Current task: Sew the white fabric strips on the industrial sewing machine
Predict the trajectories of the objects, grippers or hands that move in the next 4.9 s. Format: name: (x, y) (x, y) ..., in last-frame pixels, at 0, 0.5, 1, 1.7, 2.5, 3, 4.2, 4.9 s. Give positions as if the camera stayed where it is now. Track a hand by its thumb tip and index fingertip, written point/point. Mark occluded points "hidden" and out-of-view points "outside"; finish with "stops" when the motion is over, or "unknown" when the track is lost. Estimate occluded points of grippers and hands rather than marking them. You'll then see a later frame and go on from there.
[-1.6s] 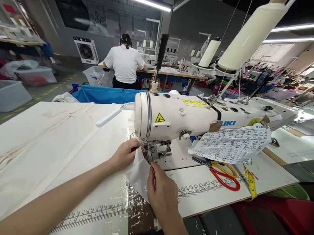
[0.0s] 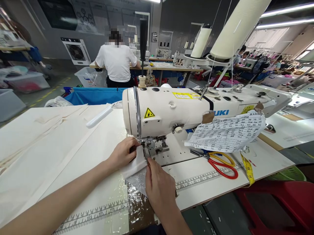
sheer white fabric piece: (137, 168) (137, 170) (144, 193) (145, 196) (143, 183) (140, 177) (133, 148) (131, 144)
awl with wooden handle: (148, 163) (148, 162) (151, 175) (159, 199) (151, 187) (150, 176) (169, 191) (170, 191)
left hand: (135, 148)/(138, 148) (136, 148)/(139, 152) (139, 162)/(146, 154) (141, 167)/(145, 154) (141, 170)/(146, 158) (138, 159)/(142, 152) (143, 173)/(146, 160) (144, 173)/(146, 161)

